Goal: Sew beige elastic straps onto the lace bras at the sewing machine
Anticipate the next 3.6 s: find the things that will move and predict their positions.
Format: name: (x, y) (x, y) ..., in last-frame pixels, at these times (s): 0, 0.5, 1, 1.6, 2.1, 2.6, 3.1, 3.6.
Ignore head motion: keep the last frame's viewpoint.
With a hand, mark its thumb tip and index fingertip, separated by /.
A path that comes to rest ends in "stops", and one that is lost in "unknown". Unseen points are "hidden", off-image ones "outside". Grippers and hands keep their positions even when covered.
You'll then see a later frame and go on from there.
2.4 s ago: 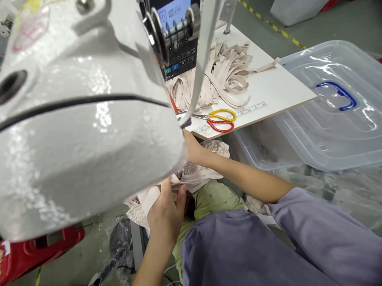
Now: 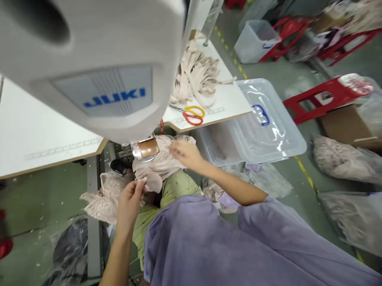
red and yellow scissors: (190, 114) (201, 128) (171, 184) (172, 188) (168, 188) (201, 101) stops
beige lace bra: (154, 167) (147, 171) (145, 170) (142, 173) (142, 174) (139, 179) (157, 178) (153, 171)
left hand: (146, 179)/(147, 189) (141, 179)/(146, 181) (142, 183)/(144, 189) (135, 185)/(140, 190) (135, 186)/(138, 195) (139, 189)/(145, 189) (167, 205)/(161, 180) (174, 203)/(148, 165)
right hand: (175, 147)/(169, 146) (198, 133)/(200, 127) (170, 190)/(163, 181) (175, 200)/(166, 186) (165, 193)/(159, 185) (171, 155)/(171, 143) unknown

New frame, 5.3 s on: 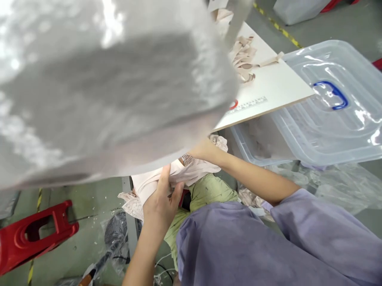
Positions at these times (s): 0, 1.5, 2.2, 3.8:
beige lace bra: (176, 173) (175, 173) (205, 174) (236, 217)
left hand: (179, 183)/(166, 164) (186, 186)/(162, 166) (201, 206)/(199, 190) (173, 205)/(167, 192)
right hand: (170, 136)/(169, 134) (184, 168)/(189, 158) (216, 184)/(214, 187) (365, 208)/(301, 194)

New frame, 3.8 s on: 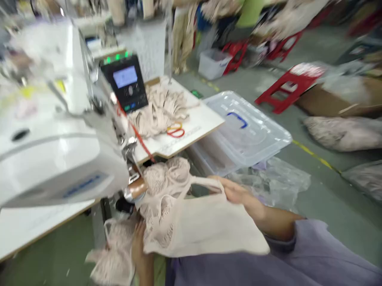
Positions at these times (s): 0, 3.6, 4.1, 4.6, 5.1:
bundle of beige lace bras: (113, 254) (113, 254) (113, 254) (128, 250) (130, 258)

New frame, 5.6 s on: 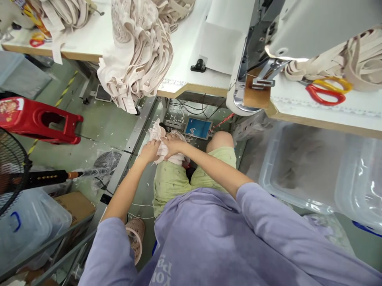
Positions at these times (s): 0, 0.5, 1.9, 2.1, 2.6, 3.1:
bundle of beige lace bras: (167, 146) (159, 147) (192, 121) stops
beige lace bra: hidden hidden (295, 173) (301, 155) (304, 139) (286, 131)
beige elastic strap: hidden hidden hidden hidden outside (336, 96)
left hand: (158, 156)/(160, 142) (157, 144)/(158, 142) (286, 129)/(264, 143) (305, 126)/(271, 141) (296, 121)/(285, 123) (351, 134)/(310, 151)
right hand: (166, 160)/(161, 137) (168, 153)/(161, 136) (354, 124)/(330, 131) outside outside (371, 65)/(345, 69)

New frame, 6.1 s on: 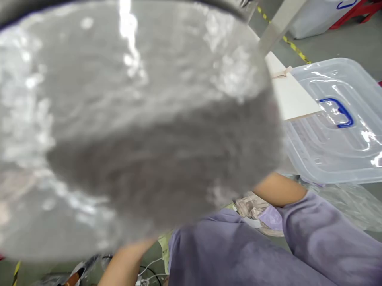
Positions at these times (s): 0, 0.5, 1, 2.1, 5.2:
beige lace bra: hidden hidden (190, 193) (198, 214) (188, 199)
left hand: (179, 177)/(180, 161) (176, 175)/(179, 164) (181, 184)/(186, 174) (183, 186)/(179, 168) (176, 173)/(181, 167)

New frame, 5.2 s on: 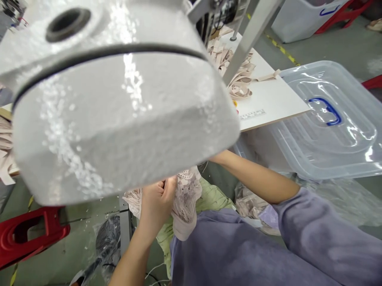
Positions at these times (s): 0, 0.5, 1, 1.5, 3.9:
beige lace bra: (186, 199) (185, 200) (197, 207) (199, 211) (182, 197)
beige elastic strap: hidden (197, 158) (208, 161) (190, 180) hidden
left hand: (174, 174)/(179, 168) (182, 188)/(188, 180) (191, 205)/(200, 198) (193, 209)/(200, 202) (173, 174)/(179, 171)
right hand: (170, 147)/(165, 144) (191, 149)/(188, 136) (208, 172)/(215, 167) (203, 181)/(194, 182) unknown

